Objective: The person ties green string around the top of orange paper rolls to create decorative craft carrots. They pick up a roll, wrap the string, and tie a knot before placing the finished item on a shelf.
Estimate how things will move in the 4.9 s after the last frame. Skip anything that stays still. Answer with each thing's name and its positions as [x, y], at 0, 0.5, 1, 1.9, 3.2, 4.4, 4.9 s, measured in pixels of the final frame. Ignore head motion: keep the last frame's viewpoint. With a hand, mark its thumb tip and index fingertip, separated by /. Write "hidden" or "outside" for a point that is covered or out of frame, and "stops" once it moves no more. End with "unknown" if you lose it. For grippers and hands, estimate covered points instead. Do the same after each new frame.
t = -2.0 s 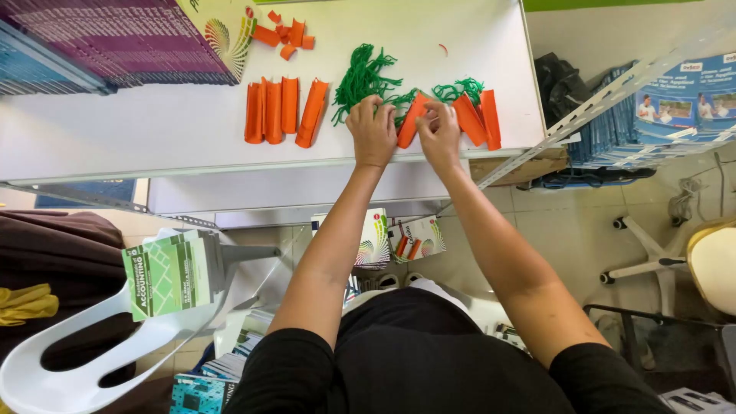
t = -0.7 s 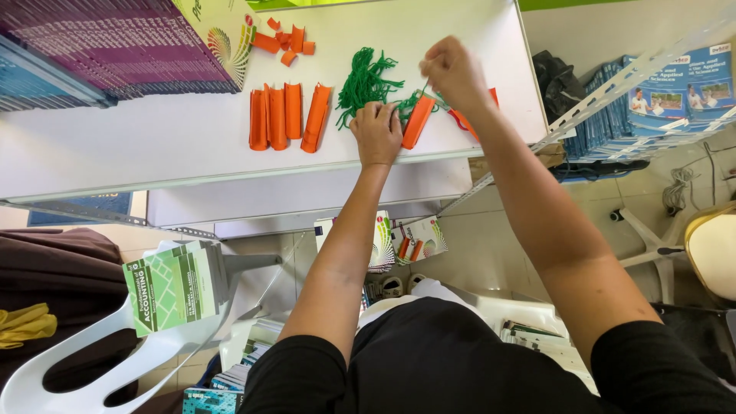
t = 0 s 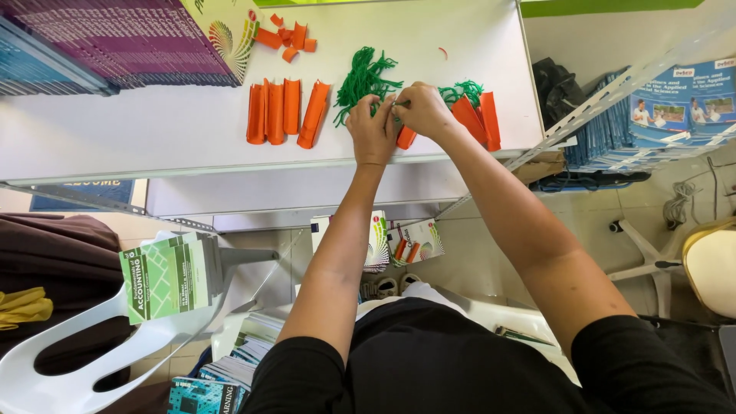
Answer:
green yarn strand: [392, 105] [400, 98] [430, 77] [461, 139] [486, 143] [481, 127] [464, 126]
left hand: [391, 112]/[393, 96] [394, 111]/[391, 105] [396, 106]/[394, 109] [451, 96]/[451, 83] [489, 118]/[489, 109] [483, 74]/[489, 81] [472, 64]/[474, 70]
right hand: [397, 108]/[399, 104] [410, 91]/[413, 91] [447, 71]/[448, 80] [466, 128]/[467, 128] [509, 113]/[506, 114] [492, 114]/[481, 126] [467, 143]/[459, 154]

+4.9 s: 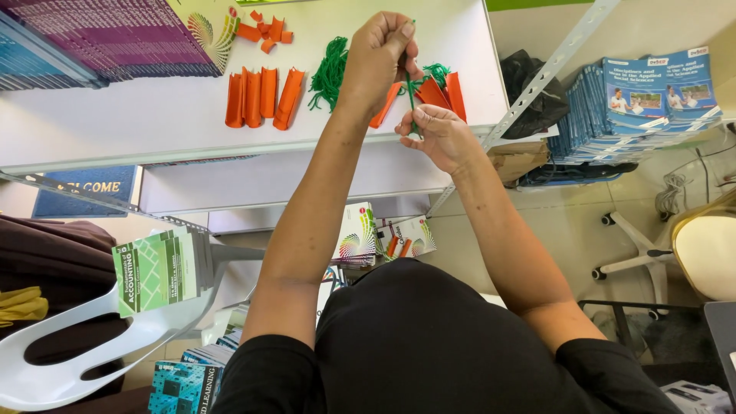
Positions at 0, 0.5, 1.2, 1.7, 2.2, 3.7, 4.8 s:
green yarn strand: [411, 90] [403, 89] [420, 104] [428, 98] [418, 109] [414, 83] [423, 114]
orange paper roll: [385, 106] [385, 106] [385, 106] [385, 106] [385, 106] [385, 106] [387, 89]
left hand: [409, 24]/[413, 31] [414, 39]/[418, 43] [423, 72]/[427, 64] [424, 73]/[428, 58] [423, 66]/[427, 65] [421, 55]/[424, 54] [377, 75]/[374, 77]
right hand: [418, 109]/[411, 120] [412, 115]/[404, 103] [434, 74]/[430, 79] [438, 70]/[435, 75] [430, 73]/[419, 78] [429, 62]/[414, 60] [419, 81]/[418, 89]

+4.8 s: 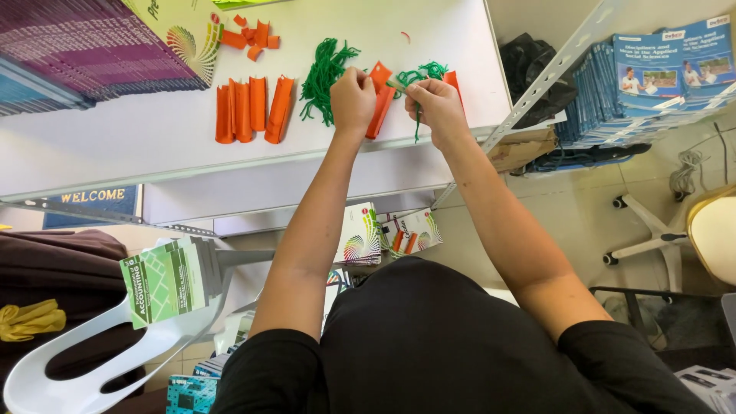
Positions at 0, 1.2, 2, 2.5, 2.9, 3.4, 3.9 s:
green yarn strand: [417, 117] [416, 74] [404, 82] [400, 83] [392, 68] [400, 83] [403, 90]
orange paper roll: [379, 92] [396, 68] [401, 65] [396, 77] [407, 77] [400, 117] [402, 122]
left hand: [369, 79]/[366, 81] [389, 78]/[391, 58] [394, 72]/[388, 53] [387, 64]/[387, 65] [358, 58]/[366, 61] stops
right hand: [411, 84]/[410, 92] [404, 62]/[408, 68] [412, 58]/[408, 62] [403, 71]/[400, 72] [419, 86]/[416, 74] [424, 99]/[402, 78] [415, 100]/[404, 85]

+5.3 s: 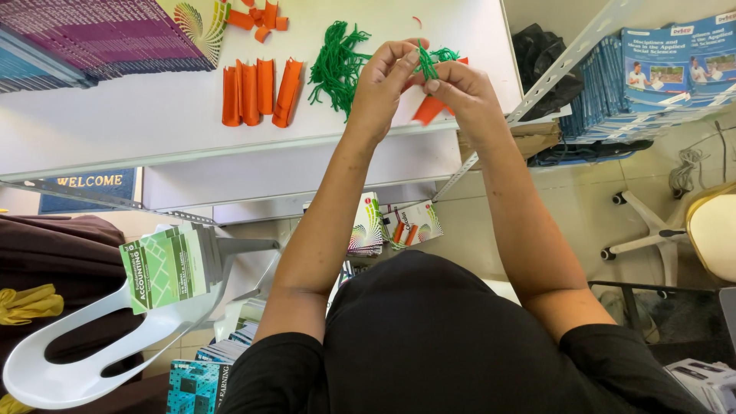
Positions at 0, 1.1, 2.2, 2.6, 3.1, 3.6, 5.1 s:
green yarn strand: [427, 63] [422, 67] [422, 65] [427, 63] [428, 69] [430, 78] [434, 77]
orange paper roll: [429, 108] [433, 103] [439, 121] [420, 99] [419, 107] stops
left hand: [413, 53]/[417, 55] [416, 71]/[425, 61] [420, 57]/[424, 59] [426, 62]/[429, 67] [424, 64]/[428, 59] [425, 67]/[424, 58] [430, 78]/[423, 44]
right hand: [430, 83]/[423, 87] [428, 85]/[423, 91] [429, 102]/[427, 94] [432, 80]/[445, 57] [432, 72]/[440, 58] [439, 69]/[431, 69] [446, 61]/[440, 69]

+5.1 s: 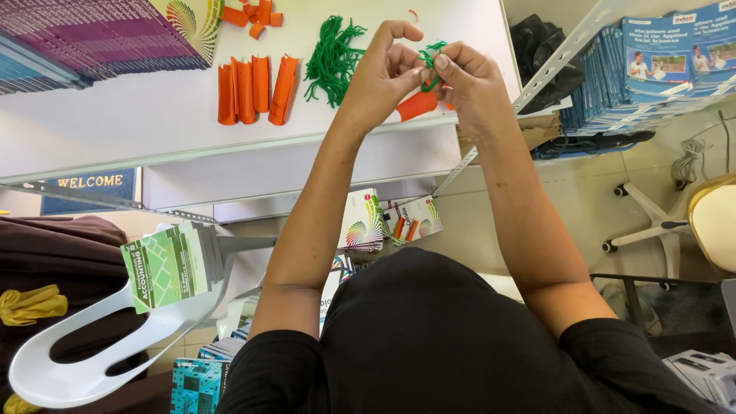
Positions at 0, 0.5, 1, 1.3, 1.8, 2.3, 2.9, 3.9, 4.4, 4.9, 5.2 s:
green yarn strand: [429, 71] [422, 81] [429, 64] [431, 63] [422, 59] [422, 54] [423, 50] [405, 68] [407, 72] [402, 79] [407, 84]
orange paper roll: [416, 106] [413, 106] [430, 99] [425, 111] [410, 96] [423, 86] [417, 86] [420, 100] [425, 95] [421, 87] [420, 90]
left hand: [425, 73]/[417, 38] [417, 67]/[413, 33] [422, 63]/[423, 32] [424, 61]/[435, 44] [421, 50]/[423, 51] [415, 47]/[415, 51] [402, 41]/[406, 48] [382, 54]/[390, 59] [380, 60]/[389, 63] [385, 55]/[390, 60] [395, 51]/[394, 45]
right hand: [441, 56]/[435, 63] [432, 78]/[435, 72] [439, 58]/[447, 57] [439, 55]/[444, 52] [438, 53]/[440, 51] [438, 55]/[445, 52] [445, 53]/[450, 53] [430, 81]/[437, 78] [441, 89]/[439, 64] [426, 97]/[422, 81] [425, 100]/[422, 81]

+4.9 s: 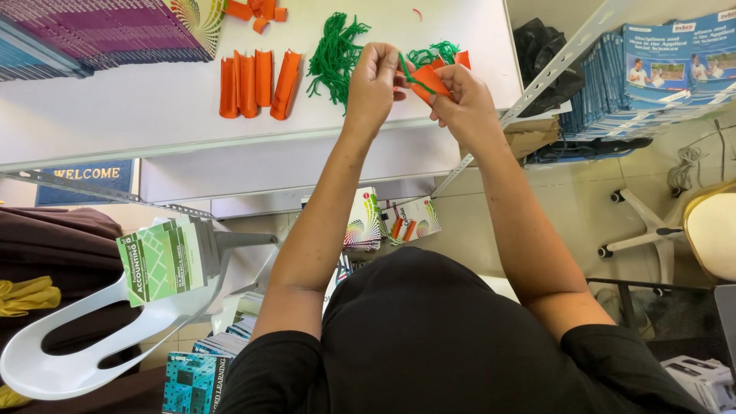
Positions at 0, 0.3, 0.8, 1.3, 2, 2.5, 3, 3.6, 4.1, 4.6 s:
green yarn strand: [412, 78] [416, 83] [417, 90] [410, 82] [412, 83] [412, 90] [413, 83] [418, 90] [417, 94] [424, 99]
orange paper roll: [430, 87] [429, 90] [426, 90] [424, 91] [428, 90] [426, 101] [429, 116] [440, 94] [443, 95] [443, 114]
left hand: [395, 53]/[400, 59] [406, 50]/[406, 44] [402, 73]/[410, 73] [406, 74]/[406, 72] [408, 75]/[412, 70] [408, 75]/[411, 70] [405, 84]/[415, 71] [415, 92]/[416, 83] [411, 92]/[415, 85] [418, 100]/[422, 91]
right hand: [435, 97]/[431, 81] [434, 101]/[431, 81] [424, 100]/[431, 80] [413, 95]/[418, 86] [417, 93]/[417, 88] [417, 97]/[419, 93] [428, 92]/[429, 90] [427, 94]/[430, 93] [428, 98]/[431, 98] [435, 72]/[430, 73]

